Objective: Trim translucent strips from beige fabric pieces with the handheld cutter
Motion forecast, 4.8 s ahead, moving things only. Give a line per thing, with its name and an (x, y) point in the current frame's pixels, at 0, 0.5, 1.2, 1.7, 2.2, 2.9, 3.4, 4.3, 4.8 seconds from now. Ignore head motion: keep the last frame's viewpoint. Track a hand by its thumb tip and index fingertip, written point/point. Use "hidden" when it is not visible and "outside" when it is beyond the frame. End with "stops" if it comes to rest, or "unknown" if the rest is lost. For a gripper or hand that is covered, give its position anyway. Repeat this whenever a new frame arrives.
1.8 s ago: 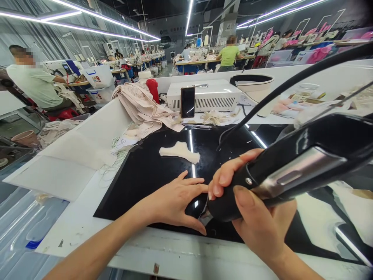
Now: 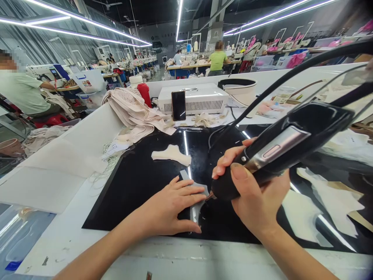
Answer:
black handheld cutter: (281, 149) (279, 152) (285, 150) (279, 156) (277, 165) (277, 172) (299, 161) (285, 150) (281, 146)
translucent fabric piece: (197, 198) (197, 200) (197, 199) (196, 199) (197, 203) (197, 201) (202, 194) (208, 199) (202, 200)
left hand: (204, 238)/(210, 200) (204, 239)/(210, 200) (204, 238)/(210, 199) (204, 238)/(211, 200) (203, 235)/(212, 201) (204, 235)/(214, 199) (190, 199)/(196, 195) (200, 207)/(208, 206) (197, 203)/(205, 202)
right hand: (227, 162)/(247, 146) (228, 165)/(246, 149) (231, 161)/(252, 145) (226, 168)/(242, 151) (232, 186)/(242, 158) (233, 195)/(243, 166) (249, 176)/(264, 156) (228, 166)/(249, 148) (228, 161)/(248, 144)

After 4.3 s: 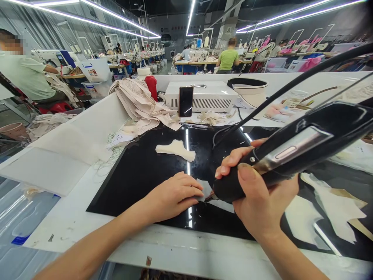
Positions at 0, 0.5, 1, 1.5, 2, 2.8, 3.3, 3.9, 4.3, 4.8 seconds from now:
black handheld cutter: (294, 150) (291, 146) (296, 154) (288, 164) (325, 147) (333, 149) (326, 151) (340, 136) stops
translucent fabric piece: (207, 194) (202, 194) (204, 193) (202, 194) (205, 198) (203, 198) (199, 198) (195, 197) (177, 158) (176, 149)
left hand: (199, 201)/(207, 201) (197, 197)/(205, 196) (198, 219)/(207, 202) (199, 225)/(206, 206) (204, 223)/(211, 196) (201, 220)/(209, 197) (194, 191)/(200, 180) (192, 187)/(194, 189) (178, 154)/(178, 148) (178, 142)/(177, 136)
right hand: (235, 162)/(257, 145) (234, 157)/(256, 142) (238, 165)/(256, 149) (234, 177)/(248, 158) (264, 152)/(289, 142) (268, 153)/(291, 143) (266, 148)/(289, 141) (213, 184)/(211, 179) (192, 155)/(190, 161) (180, 150)/(184, 151)

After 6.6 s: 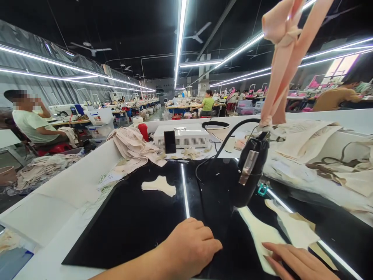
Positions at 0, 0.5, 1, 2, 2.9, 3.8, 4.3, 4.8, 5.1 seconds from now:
translucent fabric piece: hidden hidden hidden (271, 236) (227, 271) (189, 241) (179, 235) (182, 249) (175, 252)
left hand: (214, 247)/(219, 248) (216, 249)/(221, 248) (215, 245)/(220, 248) (258, 267)/(252, 241) (227, 241)/(227, 247) (191, 224)/(186, 231) (176, 219)/(172, 221) (189, 228)/(186, 233) (194, 239)/(191, 243)

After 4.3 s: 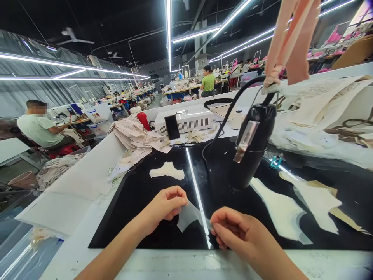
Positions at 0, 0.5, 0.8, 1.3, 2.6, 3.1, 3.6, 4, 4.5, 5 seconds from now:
translucent fabric piece: (192, 216) (202, 231) (206, 237) (194, 216) (202, 207) (205, 210) stops
left hand: (187, 201)/(183, 203) (202, 207)/(198, 212) (208, 217)/(205, 221) (199, 203)/(199, 214) (190, 209)/(196, 200) unknown
right hand: (210, 227)/(213, 233) (218, 222)/(214, 230) (217, 210)/(212, 219) (211, 211)/(213, 220) (232, 219)/(224, 215) (318, 195)/(311, 192) (294, 186)/(301, 182) (296, 177)/(300, 173) (322, 174)/(322, 175) (304, 195)/(298, 195)

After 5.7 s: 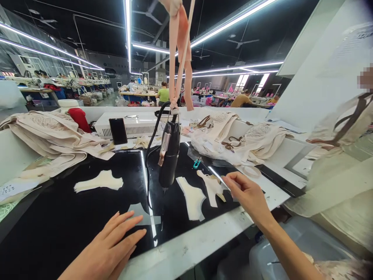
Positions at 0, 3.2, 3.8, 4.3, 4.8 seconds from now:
translucent fabric piece: hidden (139, 240) (138, 234) (141, 226) (135, 247)
left hand: (133, 247)/(150, 232) (124, 228)/(107, 244) (118, 225)/(112, 236) (116, 226)/(110, 233) (124, 238)/(125, 239)
right hand: (222, 178)/(226, 186) (154, 229)/(168, 245) (157, 224)/(164, 239) (157, 223)/(163, 231) (157, 241)/(159, 217)

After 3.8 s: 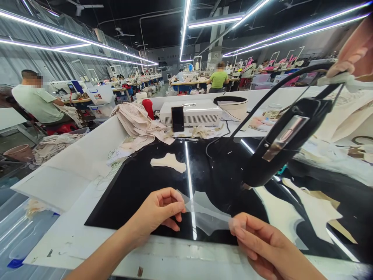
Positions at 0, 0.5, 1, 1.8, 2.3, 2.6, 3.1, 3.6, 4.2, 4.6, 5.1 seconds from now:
translucent fabric piece: (207, 219) (209, 213) (208, 231) (214, 233) (212, 234) (207, 232) (202, 232) (209, 224) (203, 208) stops
left hand: (190, 203)/(182, 209) (186, 203)/(180, 206) (196, 217)/(196, 219) (169, 219)/(176, 213) (166, 238)/(147, 259) (192, 256)/(193, 239) (208, 230)/(196, 237) (212, 216)/(202, 218) (194, 203)/(192, 207) stops
right hand: (232, 220)/(234, 238) (230, 219)/(232, 229) (227, 236)/(226, 212) (212, 228)/(216, 240) (209, 225)/(214, 239) (207, 212)/(211, 226) unknown

